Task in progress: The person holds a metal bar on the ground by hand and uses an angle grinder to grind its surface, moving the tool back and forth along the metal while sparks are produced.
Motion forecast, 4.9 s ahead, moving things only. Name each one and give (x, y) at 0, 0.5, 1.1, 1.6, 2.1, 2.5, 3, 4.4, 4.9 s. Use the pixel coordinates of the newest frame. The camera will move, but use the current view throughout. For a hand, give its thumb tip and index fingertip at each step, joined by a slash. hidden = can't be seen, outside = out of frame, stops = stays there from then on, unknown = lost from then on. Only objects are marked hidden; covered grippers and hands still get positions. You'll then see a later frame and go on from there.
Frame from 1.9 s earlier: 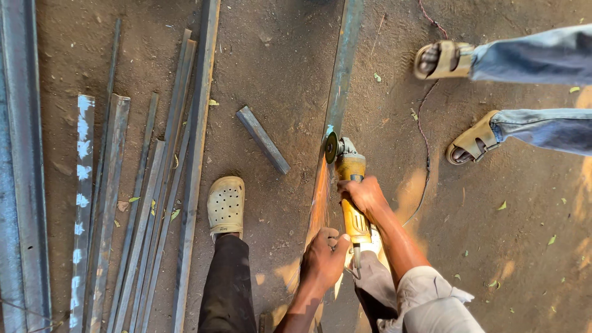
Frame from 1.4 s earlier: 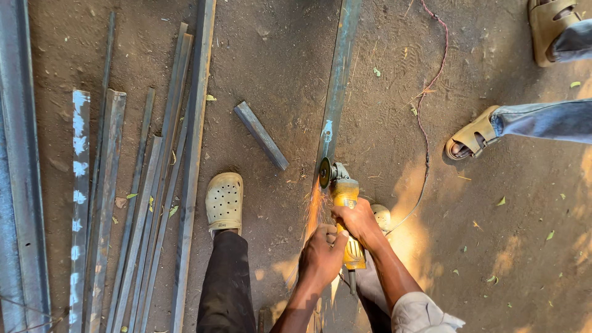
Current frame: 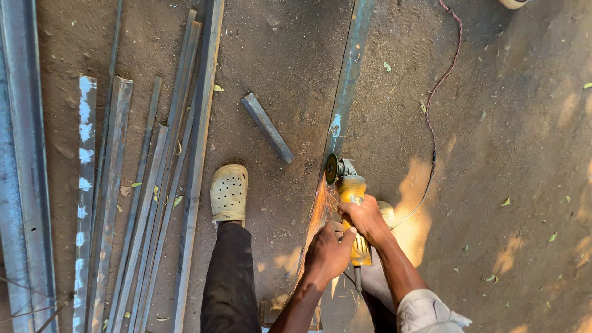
yellow angle grinder: (352, 207) (352, 206) (350, 212) (350, 212) (350, 211) (351, 205) (356, 184) (354, 198) (358, 179)
left hand: (357, 224)/(345, 228) (360, 226)/(339, 219) (360, 232)/(343, 229) (359, 234)/(345, 232) (358, 232)/(342, 227) (360, 224)/(341, 216) (366, 214)/(347, 202) (363, 223)/(345, 215) (358, 215)/(337, 211)
right hand: (342, 208)/(345, 211) (340, 205)/(343, 209) (341, 213)/(343, 217) (340, 215)/(342, 215) (340, 212)/(342, 216) (341, 205)/(344, 209) (346, 185)/(348, 193) (342, 198)/(345, 203) (347, 179)/(348, 184)

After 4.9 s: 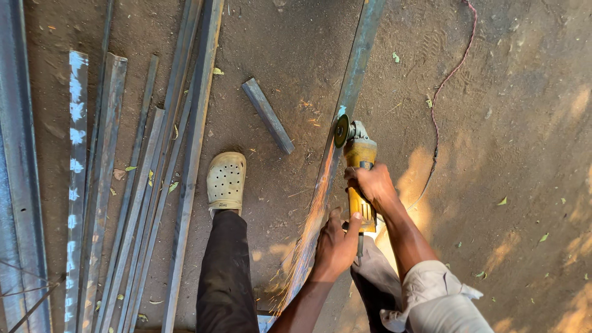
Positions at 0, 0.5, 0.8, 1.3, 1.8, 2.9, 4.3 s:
yellow angle grinder: (361, 172) (353, 201) (358, 180) (361, 170) (361, 170) (361, 170) (360, 176)
right hand: (349, 172)/(349, 177) (342, 202)/(345, 206) (347, 180)/(349, 188) (349, 170)/(349, 174) (350, 171)/(349, 175) (351, 171)/(346, 174) (349, 178)/(349, 184)

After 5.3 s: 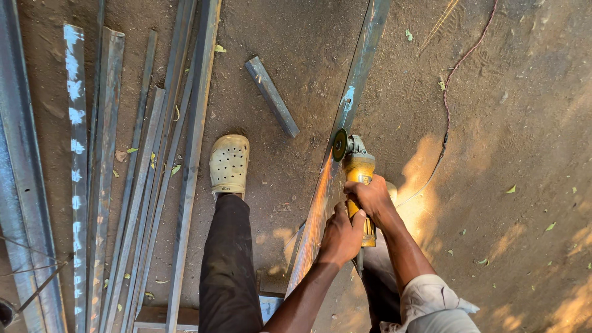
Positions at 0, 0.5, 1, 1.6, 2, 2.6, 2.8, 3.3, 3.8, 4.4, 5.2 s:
yellow angle grinder: (359, 186) (359, 186) (360, 185) (359, 187) (359, 186) (359, 184) (359, 183) (359, 183) (363, 172) (368, 153) (369, 153)
left hand: (362, 210)/(339, 200) (362, 214)/(344, 200) (361, 214)/(347, 203) (360, 214)/(347, 205) (360, 213)/(344, 202) (361, 212)/(344, 202) (361, 214)/(343, 203) (360, 211)/(344, 200) (358, 201)/(341, 189) (369, 202)/(346, 187) (324, 170)/(281, 146)
right hand: (346, 185)/(349, 189) (348, 184)/(349, 187) (346, 187)/(349, 189) (347, 186)/(348, 188) (347, 186)/(349, 188) (347, 185)/(349, 187) (347, 186)/(350, 186) (347, 185)/(349, 185) (351, 172)/(352, 177) (357, 156)/(353, 157) (359, 156)/(355, 157)

